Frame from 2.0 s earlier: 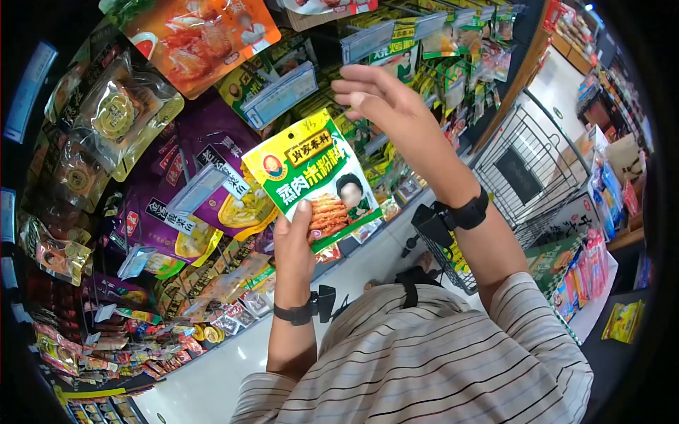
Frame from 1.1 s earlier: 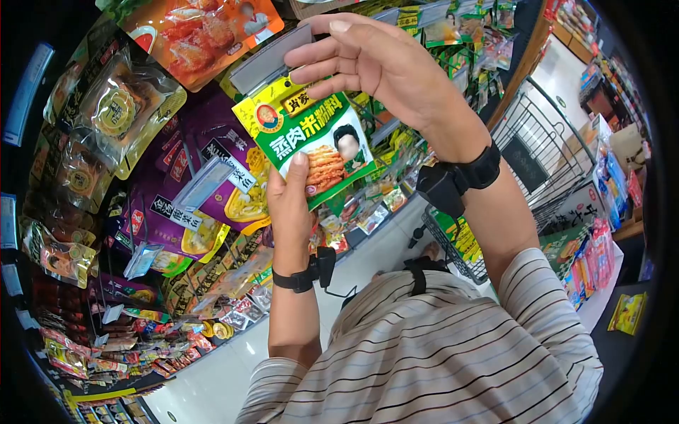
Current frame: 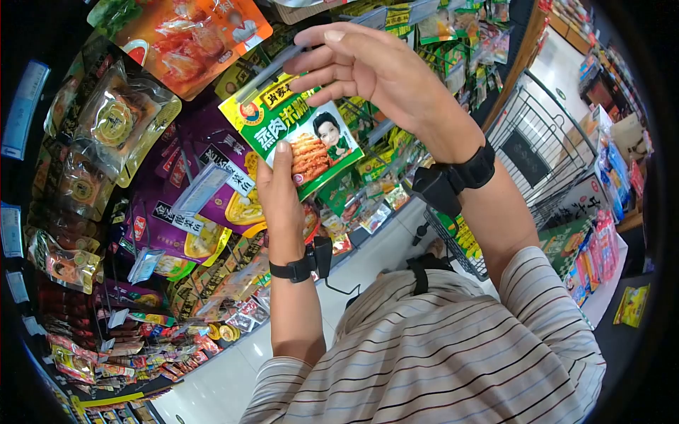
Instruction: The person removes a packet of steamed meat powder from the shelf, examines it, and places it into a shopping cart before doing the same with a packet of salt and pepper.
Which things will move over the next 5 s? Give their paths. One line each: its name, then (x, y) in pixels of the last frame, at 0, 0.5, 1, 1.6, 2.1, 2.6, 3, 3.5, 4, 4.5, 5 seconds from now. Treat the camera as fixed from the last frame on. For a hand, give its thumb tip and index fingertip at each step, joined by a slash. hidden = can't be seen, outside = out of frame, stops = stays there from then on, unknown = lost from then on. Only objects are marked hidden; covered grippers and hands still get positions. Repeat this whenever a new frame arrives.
green and yellow steamed meat powder packet: (294, 132) (269, 107) (266, 108) (266, 99) stops
green and yellow steamed meat powder packet: hidden hidden hidden hidden hidden hidden hidden (462, 227) (467, 210) (469, 173) (397, 173)
blue price tag holder: (267, 71) (279, 87) stops
left hand: (280, 144)/(281, 134) (258, 114)/(259, 110) (269, 111)/(268, 112) (302, 159)/(299, 153) (392, 197)/(393, 197) (416, 206)/(411, 209) (418, 204)/(414, 209) (413, 213)/(409, 217) (413, 213)/(410, 215) (452, 212)/(446, 165) (396, 188)/(398, 182)
right hand: (331, 35)/(302, 45) (363, 100)/(338, 103) (424, 139)/(405, 142) (475, 161)/(462, 163) (488, 191)/(484, 192) (475, 219)/(473, 220) (472, 223)/(469, 225) (467, 224)/(466, 228) (477, 194)/(474, 198) (490, 162)/(477, 151) (450, 152)/(442, 152)

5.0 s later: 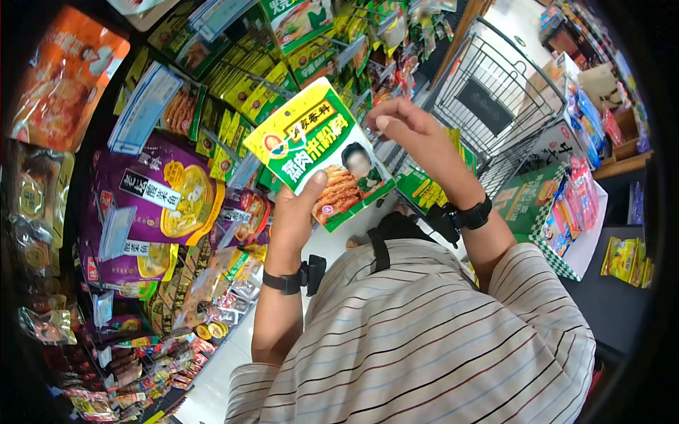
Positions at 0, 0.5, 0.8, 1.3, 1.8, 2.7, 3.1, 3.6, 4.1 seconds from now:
green and yellow steamed meat powder packet: (320, 155) (330, 149) (342, 139) (341, 125) (310, 136) (319, 128) (318, 123) (277, 141) (231, 174)
left hand: (320, 173)/(326, 163) (309, 170)/(318, 156) (309, 178)/(309, 168) (351, 186)/(329, 153) (299, 173)/(302, 151) (281, 175)/(278, 160) (298, 184)/(282, 163) (303, 184)/(298, 158) (232, 204)/(238, 188)
right hand: (380, 121)/(371, 122) (366, 157)/(352, 153) (379, 149)/(364, 144) (371, 156)/(360, 147) (384, 147)/(374, 138) (363, 157)/(360, 152) (364, 161)/(360, 156) (330, 215)/(315, 193) (262, 102)/(247, 80)

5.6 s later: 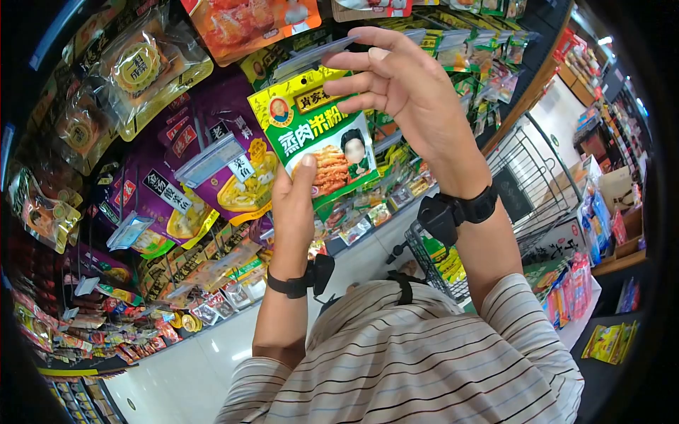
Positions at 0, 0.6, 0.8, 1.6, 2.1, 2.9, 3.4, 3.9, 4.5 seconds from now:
green and yellow steamed meat powder packet: (315, 135) (316, 125) (316, 124) (285, 94) stops
green and yellow steamed meat powder packet: hidden hidden hidden hidden hidden hidden (439, 254) (453, 243) (470, 187)
blue price tag holder: (313, 57) (316, 60) (316, 63) (315, 77) stops
left hand: (308, 156)/(314, 144) (309, 144)/(312, 134) (309, 140)/(314, 131) (288, 99)/(296, 93) (286, 99)/(281, 104) (394, 192)/(387, 186) (416, 198)/(411, 197) (419, 210)/(417, 208) (454, 208)/(448, 183)
right hand: (380, 52)/(356, 38) (382, 55)/(357, 41) (386, 55)/(358, 41) (379, 101)/(359, 87) (410, 138)/(390, 130) (471, 231)/(469, 235) (450, 253)/(447, 259) (458, 229)/(455, 233) (507, 183)/(493, 179)

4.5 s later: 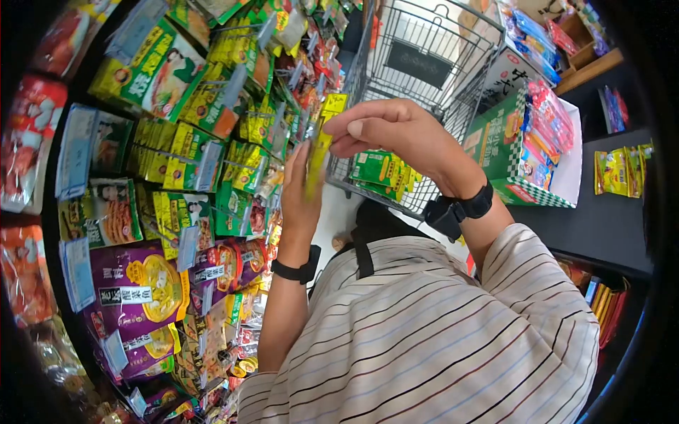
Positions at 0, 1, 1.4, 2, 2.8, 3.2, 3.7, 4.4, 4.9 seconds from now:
green and yellow steamed meat powder packet: (321, 146) (198, 236) (196, 234) (175, 239) (177, 261) (182, 260) (182, 264) (186, 259) (186, 257)
left hand: (330, 170)/(305, 145) (217, 274)/(219, 252) (217, 274)/(218, 254) (227, 279)/(209, 261) (192, 292)/(197, 264) (199, 290)/(204, 264) (200, 295)/(206, 265) (197, 292)/(208, 262) (201, 289)/(208, 261)
right hand: (355, 125)/(333, 129) (241, 247)/(239, 230) (244, 247)/(238, 229) (230, 260)/(232, 241) (233, 262)/(220, 242) (233, 264)/(230, 252) (233, 267)/(223, 253) (237, 261)/(227, 247) (238, 262)/(229, 251)

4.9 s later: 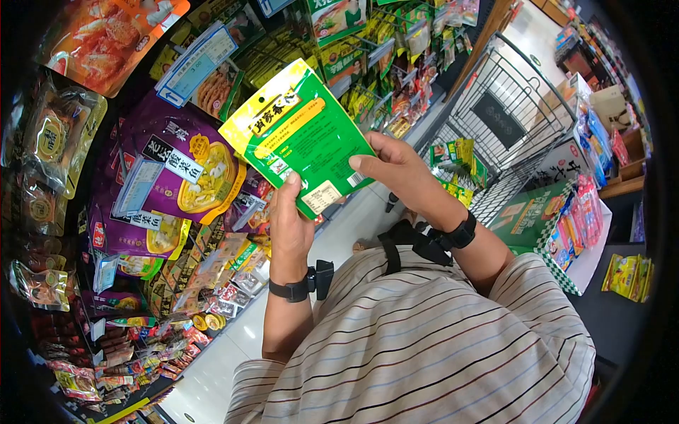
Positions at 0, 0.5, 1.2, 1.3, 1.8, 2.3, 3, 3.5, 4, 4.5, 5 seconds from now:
green and yellow steamed meat powder packet: (299, 137) (300, 140) (269, 209) (272, 195) (234, 165) (228, 136) (223, 114) (225, 110) (201, 86) (211, 82) (211, 82)
blue price tag holder: (196, 65) (196, 65) (196, 65) (196, 65) (196, 65) (188, 63) (179, 54) (184, 53) (197, 65) stops
left hand: (293, 173)/(311, 156) (261, 175)/(288, 152) (250, 181)/(273, 177) (243, 184)/(256, 178) (208, 180)/(204, 169) (205, 145)/(205, 147) (196, 123)/(203, 128) (198, 118)/(200, 116) (188, 97)/(188, 106) (219, 158)/(208, 147) (354, 188)/(351, 185)
right hand: (355, 161)/(343, 154) (356, 159)/(345, 153) (321, 200)/(303, 202) (328, 194)/(319, 188) (233, 45)/(228, 45) (236, 15)/(220, 42) outside/(212, 25) outside/(218, 29) (260, 62)/(242, 86) (417, 101)/(404, 107) (459, 161)/(456, 163)

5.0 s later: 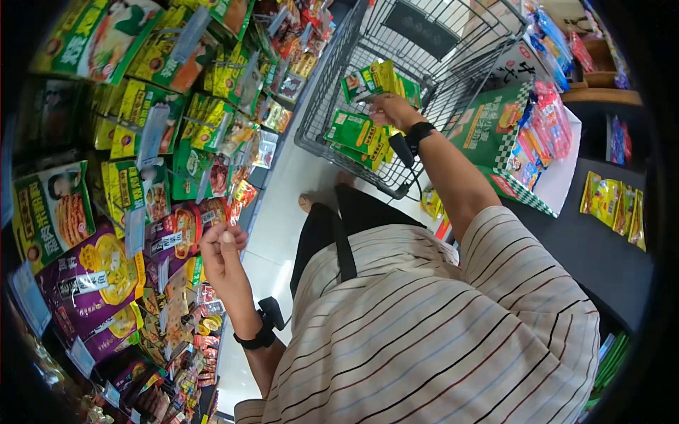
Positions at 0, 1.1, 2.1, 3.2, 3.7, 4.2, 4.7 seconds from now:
green and yellow steamed meat powder packet: hidden (359, 132) (244, 154) (170, 125) (149, 135) (132, 181) (139, 186)
left hand: (225, 235)/(224, 225) (281, 200)/(278, 198) (243, 181)/(254, 168) (208, 201)/(190, 185) (235, 198)/(178, 169) (154, 231)/(145, 205) (163, 238)/(150, 209)
right hand: (373, 101)/(371, 103) (363, 110)/(361, 114) (310, 83)/(300, 93) (225, 128)/(208, 121) (201, 181)/(197, 169) (212, 128)/(206, 121) (202, 183)/(205, 180)

